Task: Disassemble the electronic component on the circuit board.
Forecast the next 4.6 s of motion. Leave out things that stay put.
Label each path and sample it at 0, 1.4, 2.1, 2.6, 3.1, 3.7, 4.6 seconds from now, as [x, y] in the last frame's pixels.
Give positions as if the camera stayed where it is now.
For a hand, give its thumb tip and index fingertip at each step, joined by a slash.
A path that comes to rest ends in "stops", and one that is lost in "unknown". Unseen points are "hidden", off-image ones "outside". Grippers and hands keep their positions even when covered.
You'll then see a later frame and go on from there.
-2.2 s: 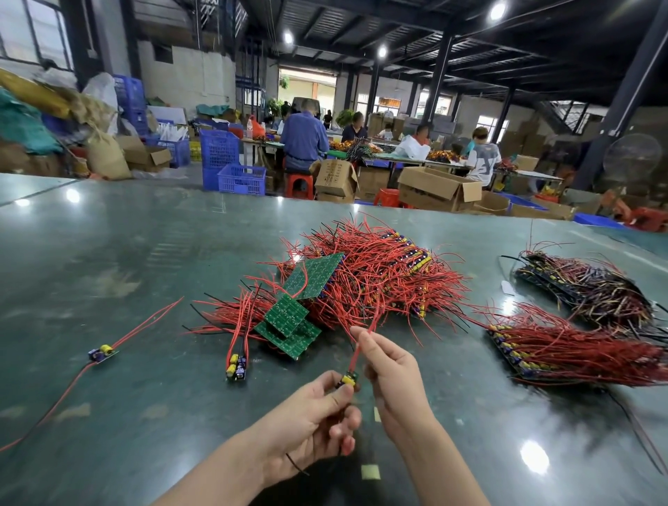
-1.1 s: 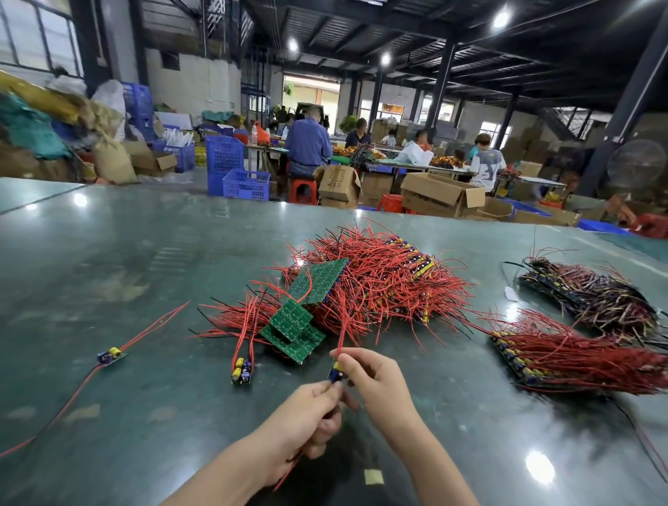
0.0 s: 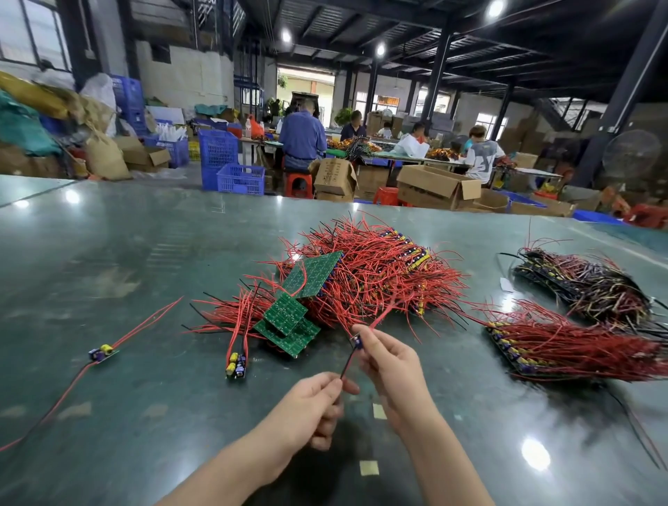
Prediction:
small driver board with red and black wires: [357, 341] [336, 365] [315, 346] [111, 353] [69, 358] [11, 366] [11, 366]
small driver board with red and black wires: [240, 365] [240, 365] [240, 365] [240, 365] [240, 365] [240, 365] [302, 364]
small driver board with red and black wires: [232, 364] [232, 364] [232, 364] [232, 364] [232, 364] [232, 364] [292, 361]
left hand: [343, 382]/[355, 395] [338, 372]/[348, 369] [311, 353]/[319, 372] [100, 352]/[90, 367] [94, 354]/[99, 359] [253, 338]/[226, 361] [290, 342]/[290, 344]
right hand: [355, 332]/[348, 330] [330, 352]/[325, 347] [353, 330]/[333, 338] [340, 342]/[319, 357] [341, 344]/[322, 362] [343, 344]/[324, 363] [316, 355]/[312, 359]

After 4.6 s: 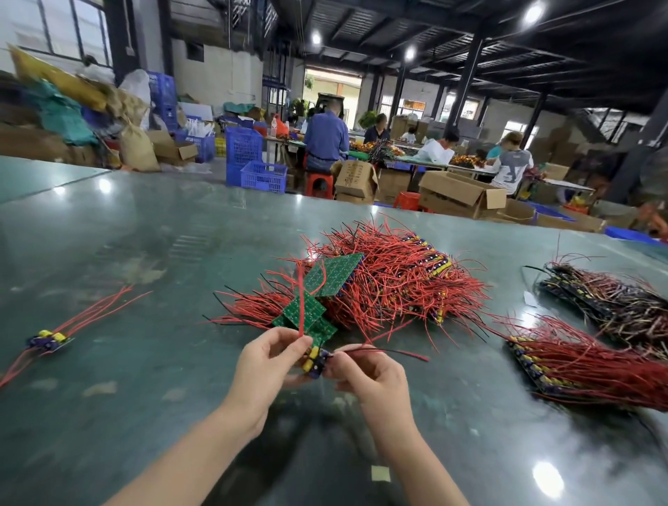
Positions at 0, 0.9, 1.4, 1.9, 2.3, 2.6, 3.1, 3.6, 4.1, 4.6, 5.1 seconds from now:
small driver board with red and black wires: [319, 363] [321, 356] [323, 376] [290, 342] [309, 361] [322, 365] [329, 364] [349, 344] [333, 354] [348, 379] [352, 383]
small driver board with red and black wires: [310, 360] [312, 359] [316, 373] [281, 341] [301, 362] [315, 362] [320, 362] [306, 348] hidden hidden hidden
left hand: [309, 340]/[309, 343] [314, 355]/[317, 344] [322, 363]/[323, 358] [280, 327]/[271, 309] [314, 342]/[294, 304] [321, 350]/[315, 321] [321, 362]/[324, 354] [311, 340]/[314, 343] [338, 378]/[336, 361] [353, 400]/[356, 397] [351, 402]/[349, 390]
right hand: [334, 355]/[330, 359] [311, 365]/[319, 357] [322, 359]/[318, 355] [428, 351]/[442, 342] [307, 370]/[300, 374] [320, 359]/[319, 360] [330, 364]/[325, 363] [349, 347]/[347, 344] [333, 354]/[331, 352] [343, 351]/[339, 347] [343, 350]/[339, 350]

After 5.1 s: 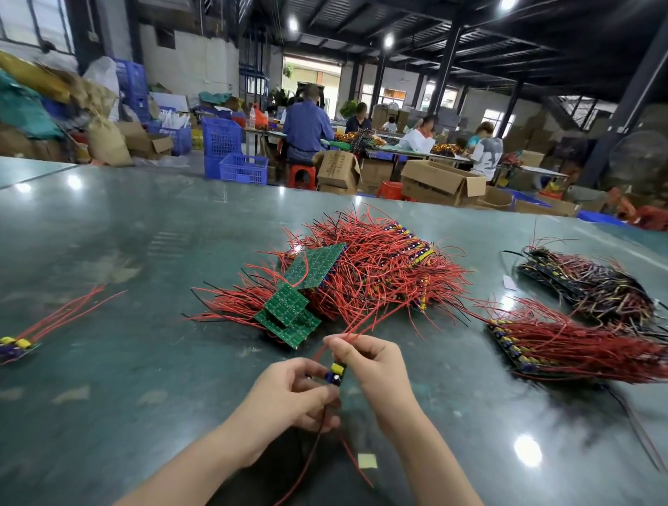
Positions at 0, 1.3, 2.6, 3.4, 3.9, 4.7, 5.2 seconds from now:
small driver board with red and black wires: [336, 373] [305, 383] [300, 379] [311, 344] [304, 340] [302, 347] [302, 347]
left hand: [336, 393]/[334, 381] [323, 364]/[317, 370] [315, 363]/[313, 379] [314, 349]/[333, 342] [302, 339]/[310, 333] [304, 340]/[301, 340] [307, 346]/[304, 344]
right hand: [326, 341]/[322, 341] [325, 352]/[319, 349] [375, 312]/[339, 327] [312, 352]/[312, 351] [300, 360]/[304, 355] [302, 364]/[297, 350] [309, 360]/[302, 356]

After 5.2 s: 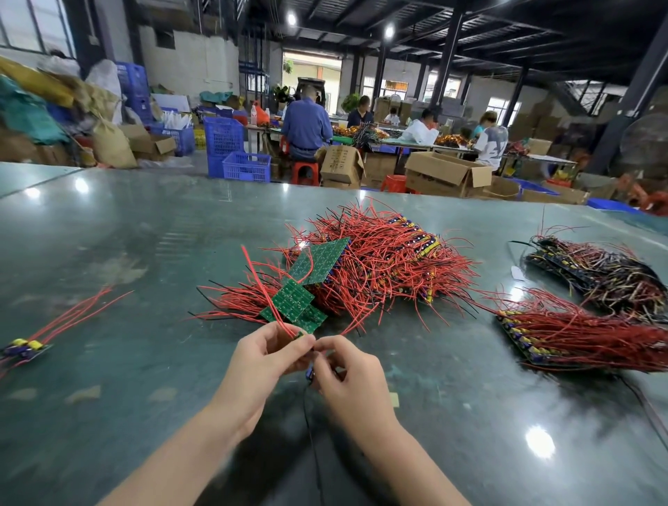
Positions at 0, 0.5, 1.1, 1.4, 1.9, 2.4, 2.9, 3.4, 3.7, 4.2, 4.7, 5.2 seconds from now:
small driver board with red and black wires: [307, 343] [306, 350] [300, 343] [298, 343] [302, 351] [301, 350] [280, 334] [248, 318] [238, 312] [286, 340] [303, 352] [292, 345]
left hand: [312, 342]/[309, 340] [310, 343]/[308, 341] [302, 333]/[299, 332] [303, 335]/[301, 335] [309, 341]/[306, 342] [305, 341]/[302, 340] [281, 323]/[279, 324] [246, 305]/[245, 306] [237, 301]/[238, 302] [288, 330]/[287, 332] [306, 340]/[300, 344] [296, 333]/[294, 337]
right hand: [315, 356]/[308, 352] [312, 352]/[308, 364] [315, 349]/[313, 358] [311, 351]/[310, 363] [314, 355]/[315, 368] [310, 355]/[302, 361] [311, 348]/[302, 353] [311, 355]/[303, 363] [319, 352]/[314, 357] [322, 337]/[319, 342] [306, 356]/[300, 343] [307, 359]/[297, 347]

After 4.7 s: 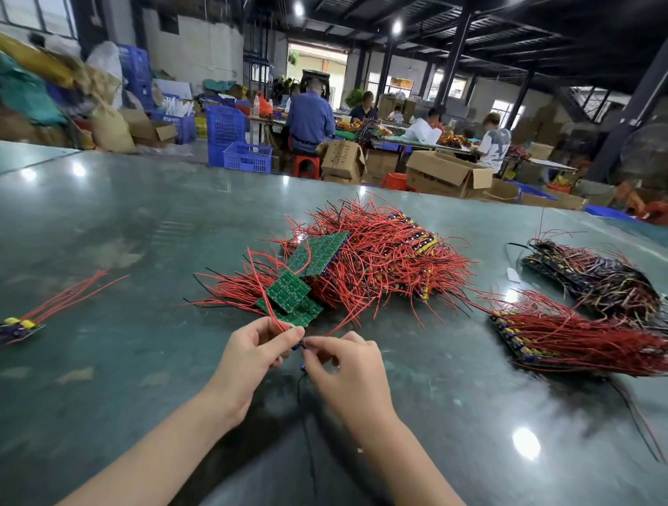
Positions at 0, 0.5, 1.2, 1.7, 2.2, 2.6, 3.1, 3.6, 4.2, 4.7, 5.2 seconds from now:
small driver board with red and black wires: [297, 341] [287, 333] [247, 308] [77, 260] [59, 301] [45, 333] stops
small driver board with red and black wires: [305, 366] [305, 366] [305, 366] [305, 366] [305, 366] [306, 362] [317, 335] [317, 349] [308, 349] [305, 359] [315, 360]
left hand: [301, 330]/[295, 334] [291, 323]/[290, 327] [249, 299]/[247, 300] [100, 255]/[99, 253] [65, 310]/[35, 305] [300, 358]/[303, 352] [315, 334]/[317, 330] [329, 358]/[322, 346] [322, 348]/[319, 345] [326, 343]/[326, 357] [324, 351]/[330, 352]
right hand: [300, 346]/[294, 333] [302, 349]/[292, 337] [299, 345]/[291, 366] [305, 342]/[299, 357] [347, 337]/[338, 338] [298, 363]/[309, 347] [323, 330]/[321, 322] [325, 336]/[322, 345] [327, 330]/[322, 334] [335, 320]/[325, 340] [353, 315]/[341, 321]

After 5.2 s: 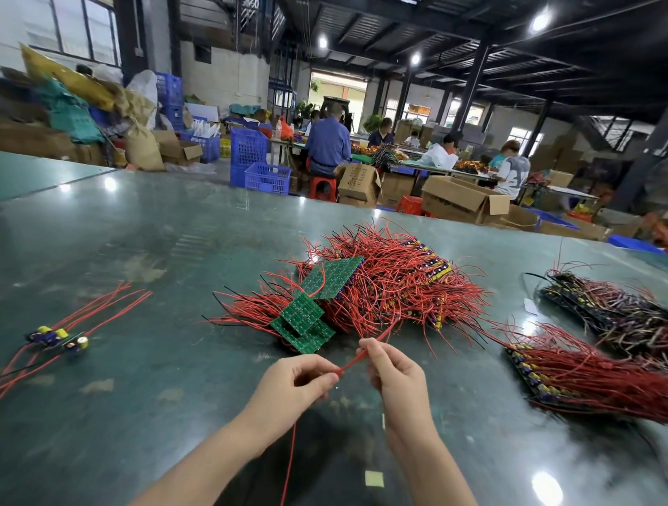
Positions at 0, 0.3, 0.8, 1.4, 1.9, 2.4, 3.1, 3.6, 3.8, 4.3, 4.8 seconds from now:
small driver board with red and black wires: [326, 386] [325, 391] [308, 361] [317, 354] [315, 359] [309, 351] [312, 352] [286, 331] [297, 339] [310, 350] [304, 351]
left hand: [335, 377]/[341, 378] [336, 373]/[348, 378] [314, 347]/[313, 344] [320, 358]/[317, 342] [320, 361]/[314, 346] [313, 352]/[307, 339] [315, 351]/[309, 339] [286, 325]/[280, 317] [297, 337]/[296, 326] [312, 351]/[310, 337] [306, 347]/[305, 335]
right hand: [365, 342]/[353, 347] [373, 333]/[359, 334] [306, 374]/[303, 388] [320, 368]/[312, 379] [321, 370]/[312, 379] [314, 365]/[303, 374] [315, 372]/[307, 370] [314, 369]/[306, 373] [305, 382]/[295, 376] [306, 381]/[304, 370] [307, 381]/[301, 375]

